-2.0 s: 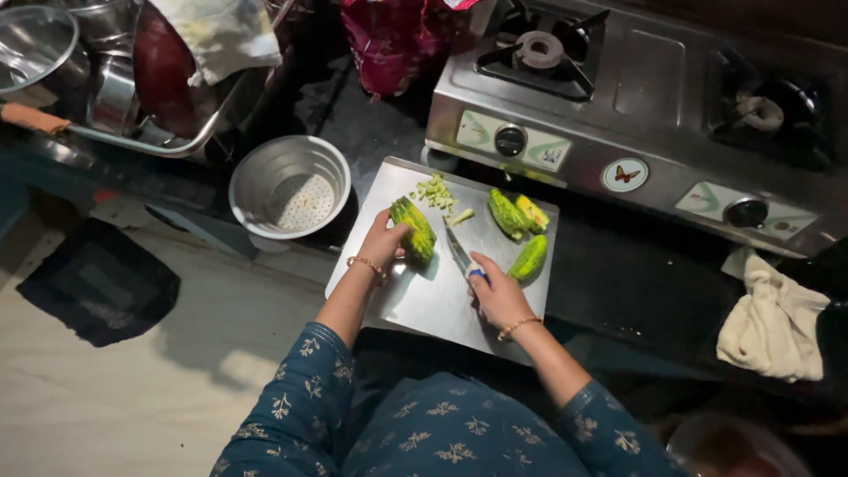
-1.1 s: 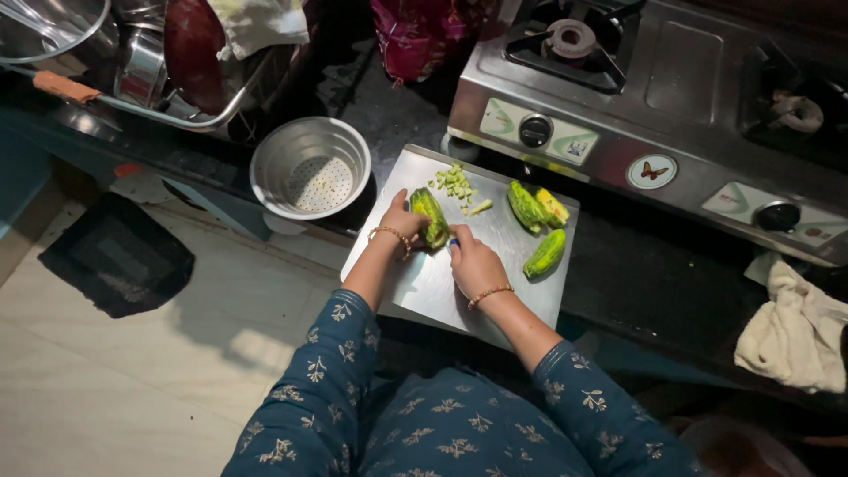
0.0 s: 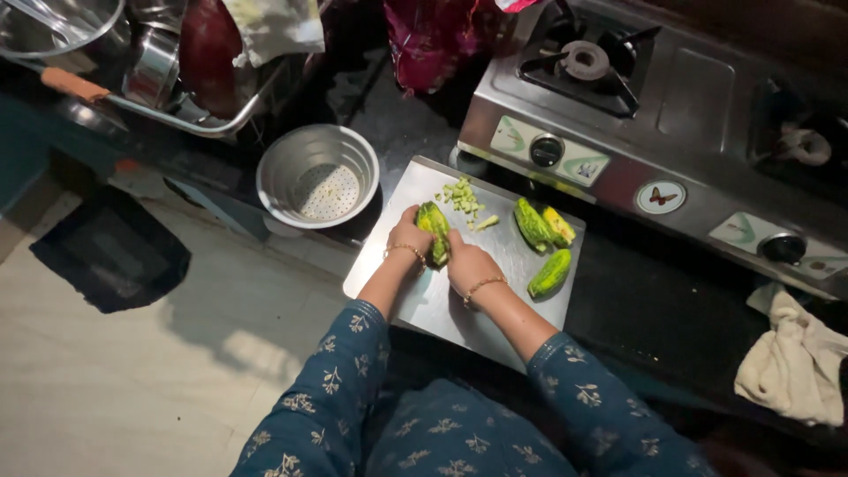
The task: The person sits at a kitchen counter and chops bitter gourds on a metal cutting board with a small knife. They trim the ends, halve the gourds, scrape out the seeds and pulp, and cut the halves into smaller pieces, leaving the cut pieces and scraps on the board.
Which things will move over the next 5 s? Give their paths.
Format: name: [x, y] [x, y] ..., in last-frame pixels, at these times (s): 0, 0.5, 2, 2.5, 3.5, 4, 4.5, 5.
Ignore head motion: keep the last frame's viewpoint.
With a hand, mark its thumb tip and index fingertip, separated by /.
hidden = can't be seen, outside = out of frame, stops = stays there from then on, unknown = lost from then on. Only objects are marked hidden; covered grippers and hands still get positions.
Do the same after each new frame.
small knife with blue handle: [442, 231] [448, 247] [464, 215] [479, 217] [479, 222] [473, 223] [469, 258] [462, 247]
green bitter gourd: [433, 233] [436, 231] [452, 243] [456, 246] [451, 248] [451, 249] [452, 244] [449, 241]
left hand: [433, 236]/[415, 205] [431, 235]/[414, 205] [451, 248]/[440, 213] [439, 244]/[443, 212] [436, 245]/[432, 223] [453, 244]/[436, 219] [453, 247]/[429, 214] [450, 245]/[429, 213]
right hand: [457, 253]/[454, 241] [456, 274]/[455, 261] [454, 246]/[473, 213] [471, 240]/[478, 227] [473, 242]/[478, 229] [465, 243]/[478, 229] [473, 269]/[479, 260] [464, 262]/[478, 264]

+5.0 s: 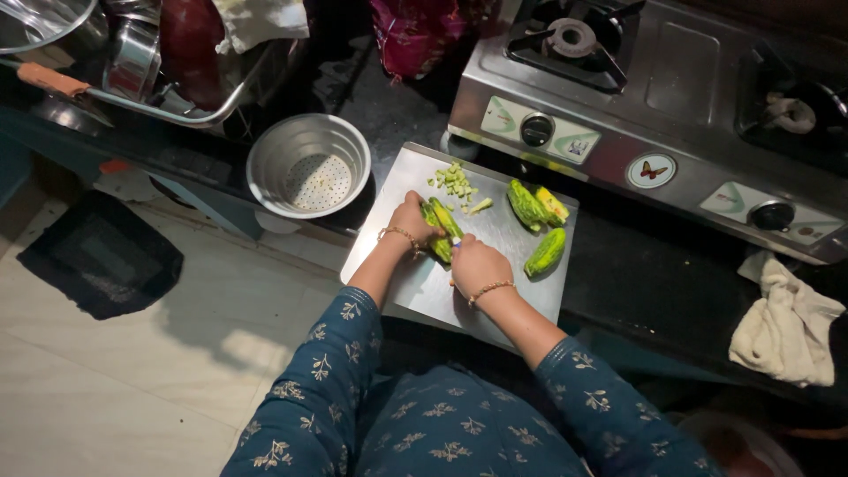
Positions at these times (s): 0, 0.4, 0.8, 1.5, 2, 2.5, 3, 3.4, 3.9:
small knife with blue handle: [452, 236] [442, 231] [449, 245] [479, 284] [494, 290] [456, 252] [466, 250] [499, 249] [486, 268]
left hand: [441, 235]/[419, 203] [439, 235]/[422, 204] [439, 232]/[420, 202] [433, 220]/[406, 200] [423, 225]/[417, 209] [428, 224]/[423, 207] [422, 230]/[422, 204] [432, 220]/[426, 198] [418, 218]/[422, 208]
right hand: [454, 251]/[468, 252] [448, 245]/[456, 247] [454, 264]/[464, 263] [485, 301]/[500, 304] [502, 304]/[515, 303] [459, 261]/[467, 251] [470, 263]/[479, 254] [498, 265]/[506, 255] [494, 286]/[493, 268]

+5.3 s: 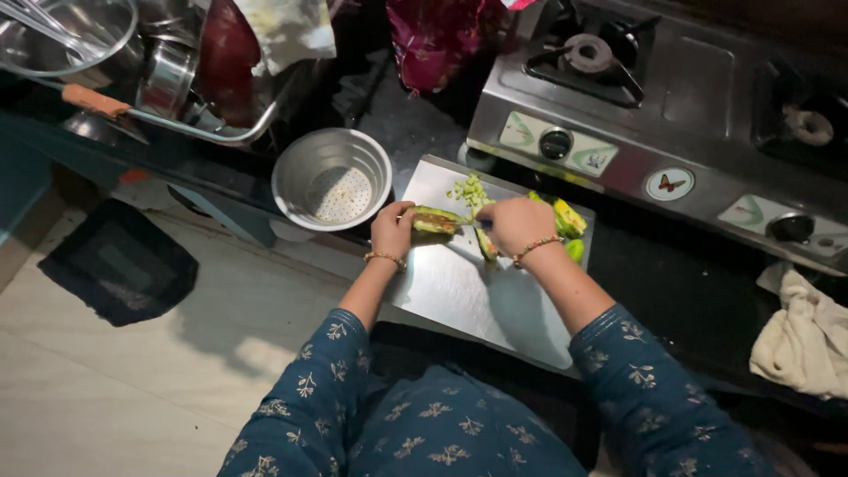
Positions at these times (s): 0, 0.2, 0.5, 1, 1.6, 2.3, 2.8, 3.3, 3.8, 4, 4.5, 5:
small knife with blue handle: [473, 221] [485, 212] [474, 185] [482, 201] [489, 207] [482, 210] [495, 211] [493, 211] [501, 211] [494, 210] [493, 208] [520, 225]
green bitter gourd: [435, 223] [432, 217] [442, 205] [443, 188] [436, 184] [435, 187] [440, 184] [439, 186] [440, 187] [441, 185] [438, 184] [419, 177]
left hand: [410, 213]/[410, 205] [410, 202]/[410, 197] [419, 187]/[420, 185] [420, 179]/[417, 172] [417, 181]/[413, 172] [416, 183]/[411, 180] [419, 183]/[414, 174] [416, 183]/[411, 179] [416, 181]/[409, 178] [419, 183]/[412, 184] [419, 186]/[411, 183] [411, 192]/[401, 188]
right hand: [492, 224]/[479, 219] [511, 207]/[494, 210] [493, 190]/[476, 188] [491, 209]/[484, 199] [499, 215]/[501, 210] [494, 218]/[495, 214] [509, 221]/[508, 218] [506, 220]/[506, 217] [514, 221]/[515, 219] [508, 219]/[509, 217] [506, 215]/[507, 210] [531, 232]/[534, 225]

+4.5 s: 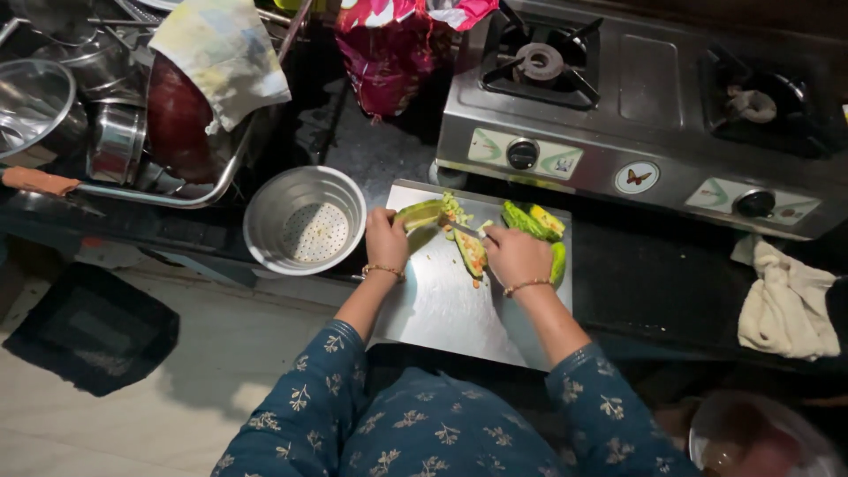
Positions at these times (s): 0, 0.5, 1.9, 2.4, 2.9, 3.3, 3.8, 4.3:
small knife with blue handle: [476, 233] [504, 246] [475, 257] [487, 233] [483, 227] [475, 231] [471, 235] [487, 230]
green bitter gourd: [419, 215] [400, 210] [389, 207] stops
bitter gourd half: [470, 252] [470, 252] [435, 233] [426, 224] stops
left hand: [400, 219]/[393, 217] [393, 225]/[383, 223] [412, 235]/[413, 227] [401, 226]/[403, 218] stops
right hand: [489, 238]/[489, 233] [515, 252]/[517, 244] [492, 266]/[486, 254] [503, 242]/[496, 229] [500, 235]/[491, 225] [493, 237]/[485, 227] [486, 241]/[480, 231] [503, 236]/[495, 226]

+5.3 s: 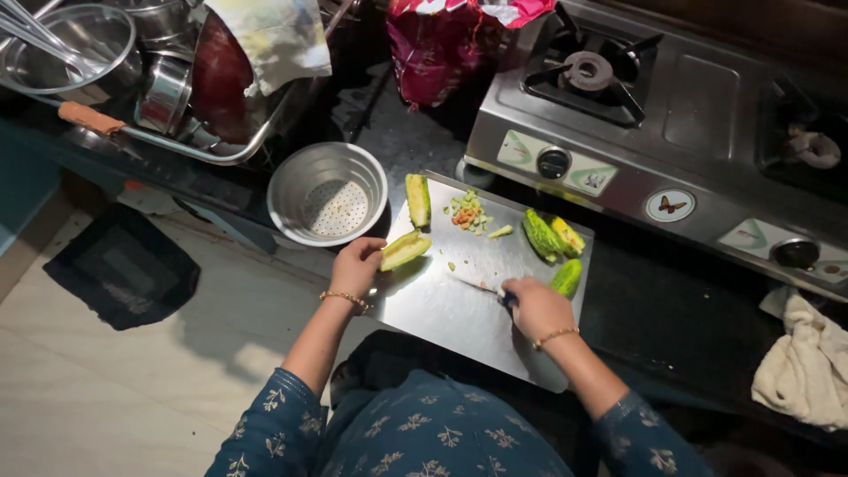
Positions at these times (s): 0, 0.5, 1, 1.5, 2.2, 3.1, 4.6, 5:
small knife with blue handle: [490, 290] [494, 239] [464, 268] [458, 273] [446, 261] [449, 267] [448, 267] [468, 283]
bitter gourd half: [404, 250] [428, 251] [443, 253] [448, 253] [441, 246] [445, 248] [448, 246] [451, 252]
left hand: [380, 255]/[385, 245] [406, 254]/[408, 245] [437, 252]/[426, 232] [438, 249]/[430, 233] [426, 237]/[424, 229] [428, 238]/[422, 233] [422, 238]/[420, 246] [427, 246]/[420, 237]
right hand: [511, 301]/[504, 289] [501, 255]/[506, 246] [470, 289]/[480, 280] [458, 285]/[472, 282] [453, 278]/[461, 277] [454, 279]/[462, 277] [452, 284]/[465, 285] [472, 293]/[485, 295]

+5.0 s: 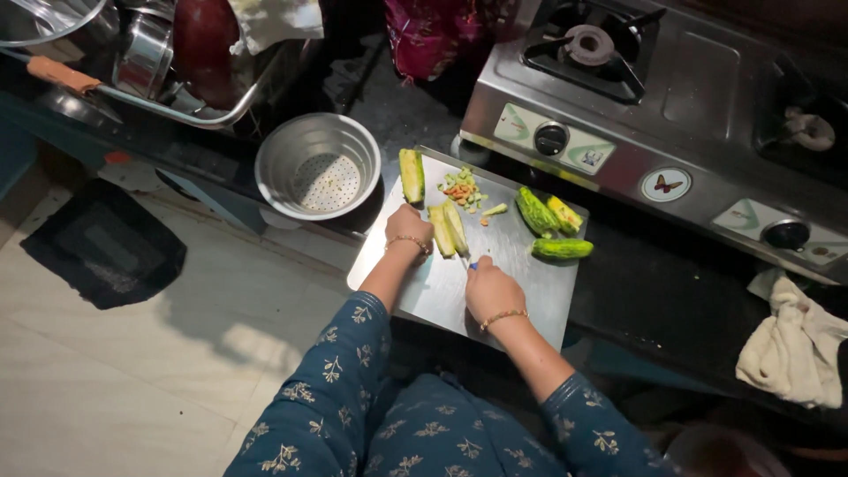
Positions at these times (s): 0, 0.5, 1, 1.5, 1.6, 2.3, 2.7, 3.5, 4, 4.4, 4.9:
small knife with blue handle: [466, 261] [461, 264] [450, 249] [441, 243] [443, 244] [449, 244] [447, 243] [462, 281] [455, 261] [456, 257] [461, 267]
left hand: [425, 224]/[417, 215] [425, 222]/[420, 222] [428, 219]/[418, 220] [428, 218]/[417, 221] [428, 219]/[418, 222] [433, 215]/[422, 215] [431, 214]/[420, 213] [428, 211]/[422, 213] [443, 233]/[437, 242] [437, 229]/[435, 241] [436, 226]/[433, 238]
right hand: [470, 270]/[483, 273] [464, 273]/[477, 275] [453, 261]/[465, 262] [452, 264]/[456, 258] [454, 262]/[457, 257] [454, 262]/[463, 261] [460, 259]/[463, 254] [466, 301]/[478, 300] [458, 278]/[469, 278] [456, 272]/[469, 272] [464, 282]/[476, 280]

